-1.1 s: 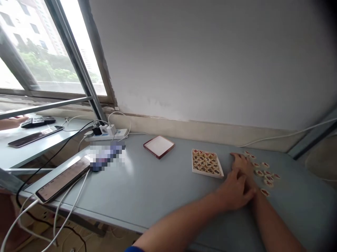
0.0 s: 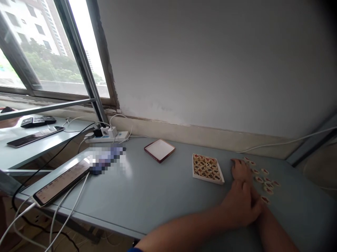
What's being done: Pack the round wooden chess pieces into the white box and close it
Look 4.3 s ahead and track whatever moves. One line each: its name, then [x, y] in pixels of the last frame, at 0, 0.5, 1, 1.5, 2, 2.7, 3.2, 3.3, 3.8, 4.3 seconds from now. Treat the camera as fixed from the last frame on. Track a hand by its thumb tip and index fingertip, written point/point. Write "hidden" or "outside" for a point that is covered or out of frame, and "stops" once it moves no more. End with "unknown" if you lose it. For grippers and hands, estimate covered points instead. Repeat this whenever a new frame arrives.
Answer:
left hand: [266, 204]/[255, 190] [268, 204]/[259, 192] [260, 197]/[256, 190] [193, 149]/[196, 148] [195, 158]/[193, 152] [197, 161]/[196, 155] stops

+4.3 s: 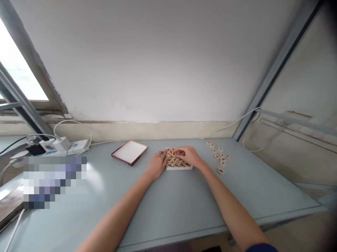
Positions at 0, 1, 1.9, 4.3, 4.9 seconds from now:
left hand: [169, 157]/[168, 150] [165, 156]/[160, 149] [167, 158]/[166, 158] stops
right hand: [177, 154]/[174, 152] [191, 147]/[192, 144] [183, 157]/[183, 156] unknown

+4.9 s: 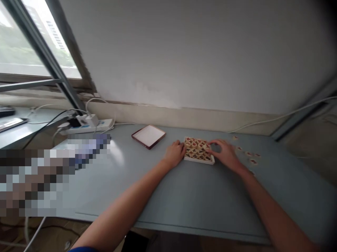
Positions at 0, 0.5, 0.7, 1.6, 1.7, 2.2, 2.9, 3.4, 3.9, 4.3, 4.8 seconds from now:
round wooden chess piece: hidden hidden hidden [217, 148] [204, 147] hidden hidden hidden hidden hidden hidden
round wooden chess piece: hidden hidden hidden hidden [245, 151] [245, 151] [200, 152] [205, 152] hidden hidden hidden
round wooden chess piece: hidden hidden hidden hidden [242, 164] [242, 164] [242, 164] [242, 164] [221, 156] [205, 151] [206, 153]
left hand: [187, 148]/[185, 149] [187, 147]/[185, 142] [187, 147]/[185, 150] [189, 147]/[185, 153] [188, 146]/[185, 152] [224, 182]/[241, 181] [242, 180]/[240, 178] [236, 179]/[237, 179] [240, 184]/[250, 181] [242, 183]/[253, 179] [240, 184]/[249, 183]
right hand: [208, 150]/[209, 147] [209, 148]/[210, 146] [211, 146]/[211, 147] [218, 149]/[217, 148] [207, 149]/[205, 146] [217, 147]/[212, 144] [202, 156]/[200, 152] [207, 151]/[207, 151] unknown

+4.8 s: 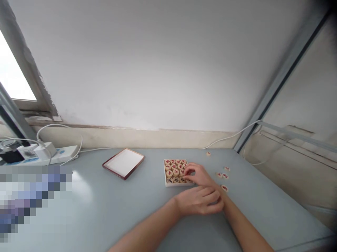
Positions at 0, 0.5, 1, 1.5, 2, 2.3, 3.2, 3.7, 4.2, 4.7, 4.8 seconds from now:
round wooden chess piece: [220, 175] hidden hidden hidden hidden [205, 169] hidden hidden hidden hidden hidden
round wooden chess piece: [208, 154] [208, 154] [208, 154] [208, 154] [208, 154] [208, 154] [208, 154] [200, 160] [189, 167] [173, 179] [173, 180]
left hand: [215, 205]/[222, 202] [210, 193]/[220, 187] [211, 203]/[225, 189] [212, 204]/[228, 190] [213, 205]/[228, 191] [219, 211]/[229, 191] [215, 203]/[226, 190] [211, 199]/[217, 179] [210, 208]/[226, 202] [200, 214]/[213, 209] [200, 213]/[213, 208]
right hand: [184, 175]/[186, 176] [216, 171]/[215, 171] [212, 171]/[213, 171] [208, 172]/[208, 170] [209, 174]/[208, 169] [207, 169]/[205, 170] [197, 163]/[196, 159] [205, 157]/[205, 154] unknown

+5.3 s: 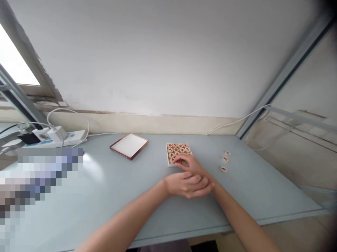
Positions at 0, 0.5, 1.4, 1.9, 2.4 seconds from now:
left hand: [199, 191]/[210, 189] [197, 190]/[209, 192] [198, 191]/[203, 192] [187, 171]/[191, 165] [162, 152]/[159, 159]
right hand: [177, 164]/[174, 166] [176, 168]/[174, 167] [175, 166]/[172, 168] [208, 164]/[205, 158] [213, 166]/[212, 166]

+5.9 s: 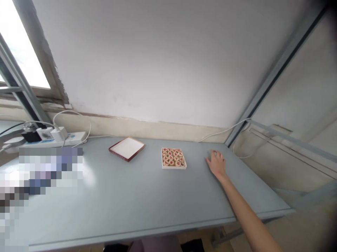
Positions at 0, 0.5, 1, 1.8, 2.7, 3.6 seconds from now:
red box lid with white inside: [127, 148] [127, 148] [127, 148] [131, 140] [172, 159] [175, 158]
round wooden chess piece: hidden [207, 158] [184, 162] [184, 165] hidden hidden
right hand: [207, 157]/[209, 152] [207, 159]/[205, 157] [184, 164]/[182, 159] [187, 163]/[185, 160] [179, 153]/[179, 147] [201, 147]/[215, 140]

